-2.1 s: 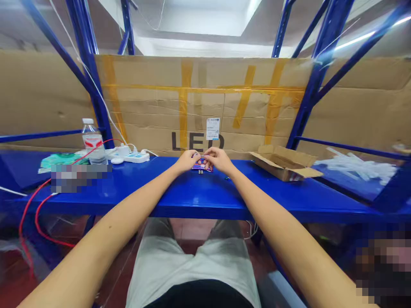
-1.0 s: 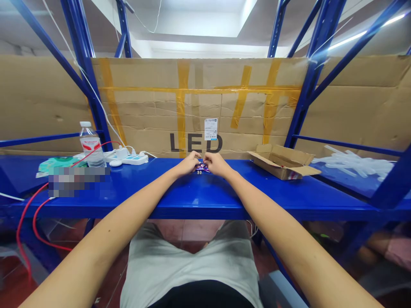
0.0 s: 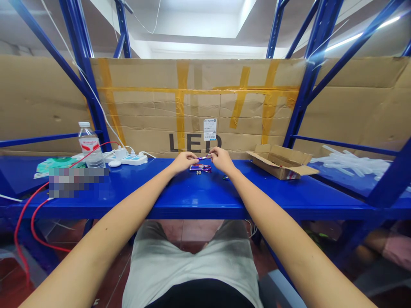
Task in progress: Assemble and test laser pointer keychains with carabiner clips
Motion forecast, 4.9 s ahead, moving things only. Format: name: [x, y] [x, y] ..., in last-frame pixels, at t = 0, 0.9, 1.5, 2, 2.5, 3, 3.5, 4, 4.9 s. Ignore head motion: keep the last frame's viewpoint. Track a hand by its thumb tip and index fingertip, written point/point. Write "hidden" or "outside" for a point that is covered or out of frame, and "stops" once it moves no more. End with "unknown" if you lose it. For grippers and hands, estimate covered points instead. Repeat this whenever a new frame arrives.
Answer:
left hand: [199, 161]/[198, 161] [203, 164]/[202, 162] [184, 143]/[195, 155] stops
right hand: [212, 154]/[208, 155] [204, 161]/[206, 166] [210, 153]/[212, 160] stops

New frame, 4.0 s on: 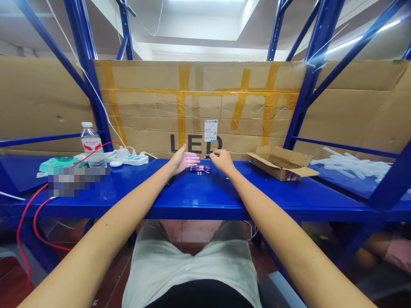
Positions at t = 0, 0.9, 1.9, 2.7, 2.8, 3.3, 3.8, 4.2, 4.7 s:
left hand: [185, 143]/[197, 154] [185, 143]/[198, 153] [185, 144]/[197, 154] [186, 144]/[198, 155] [186, 144]/[198, 155] [198, 153]/[198, 155] [198, 161]/[198, 161] stops
right hand: [212, 154]/[214, 160] [211, 155]/[213, 161] [210, 154]/[213, 158] [208, 156]/[211, 161] [208, 156]/[211, 161] [204, 157]/[209, 165] [209, 162]/[205, 159] stops

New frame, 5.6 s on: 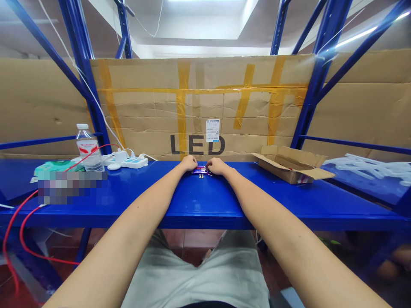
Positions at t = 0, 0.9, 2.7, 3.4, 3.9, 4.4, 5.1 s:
green laser pointer body: hidden [171, 182] [171, 182] [171, 182] [194, 169] [216, 158] [209, 165]
silver end cap: hidden hidden hidden [172, 173] [174, 174] [197, 180] [204, 187]
left hand: [196, 167]/[198, 168] [172, 210]/[178, 212] [180, 159]/[178, 165] [178, 166]/[178, 168] [175, 175]/[177, 175] [200, 180]/[195, 175] [201, 173]/[202, 177]
right hand: [210, 168]/[205, 168] [217, 200]/[212, 200] [196, 194]/[194, 203] [172, 183]/[174, 186] [171, 186]/[176, 189] [216, 160]/[214, 154] [211, 165]/[208, 165]

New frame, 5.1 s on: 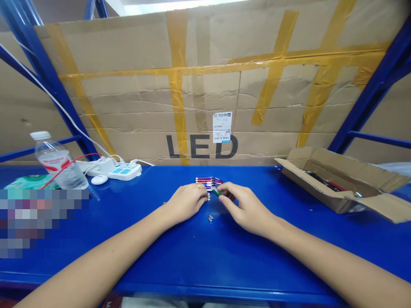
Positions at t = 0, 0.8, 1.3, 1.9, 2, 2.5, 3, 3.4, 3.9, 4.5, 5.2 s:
green laser pointer body: [217, 193] [221, 199] [231, 260] [233, 217] [232, 216] [228, 208] [232, 207] [231, 209] [233, 210] [232, 212] [230, 214]
silver button battery: [202, 196] [200, 197] hidden hidden hidden [225, 203] [231, 205] hidden hidden hidden hidden
silver button battery: [209, 196] [202, 201] [202, 201] [202, 201] [202, 201] hidden hidden hidden [202, 201] [197, 206] [227, 207]
left hand: [206, 197]/[208, 202] [198, 198]/[202, 202] [190, 205]/[194, 209] [200, 202]/[198, 205] [202, 201]/[202, 204] [223, 205]/[229, 203] [220, 212]/[230, 206] [217, 215]/[229, 210] [201, 198]/[204, 197] [195, 211]/[192, 213] [219, 212]/[227, 205]
right hand: [221, 196]/[217, 195] [222, 203]/[221, 202] [235, 259]/[232, 262] [233, 229]/[232, 222] [231, 223]/[231, 217] [228, 212]/[225, 210] [232, 210]/[228, 208] [233, 210]/[229, 210] [234, 212]/[227, 211] [233, 215]/[225, 213] [226, 217]/[225, 215]

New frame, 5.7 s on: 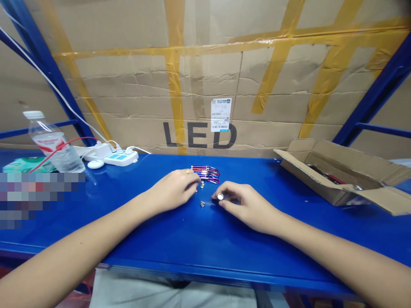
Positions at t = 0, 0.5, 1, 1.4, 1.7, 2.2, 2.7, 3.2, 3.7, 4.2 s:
silver end cap: [202, 204] [202, 204] [202, 204] [202, 204] [202, 204] [204, 201] [210, 195] [213, 195] stops
silver button battery: [196, 191] [193, 193] [206, 192] [217, 198] hidden hidden hidden hidden hidden hidden
left hand: [198, 185]/[202, 184] [191, 194]/[192, 196] [205, 193]/[206, 194] [211, 201]/[220, 195] [202, 196]/[210, 194] [201, 203]/[203, 204] [207, 198]/[210, 197] [209, 199]/[211, 199] stops

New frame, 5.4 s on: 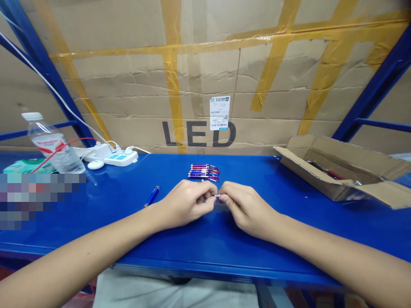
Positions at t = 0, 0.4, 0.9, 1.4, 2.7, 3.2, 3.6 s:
green laser pointer body: [222, 197] [230, 198] [228, 197] [224, 197] [220, 202] [220, 208] [220, 208]
silver end cap: [215, 196] [216, 196] [215, 196] [216, 197] [214, 201] [207, 207] [207, 207]
left hand: [212, 199]/[214, 201] [212, 199]/[214, 201] [212, 198]/[215, 198] [214, 200]/[215, 201] [210, 203]/[212, 204] [203, 207]/[204, 211] [198, 196]/[198, 202]
right hand: [221, 197]/[224, 207] [225, 200]/[226, 199] [222, 198]/[222, 202] [220, 197]/[221, 204] [219, 203]/[217, 206] [237, 168]/[239, 179] [239, 168]/[239, 178]

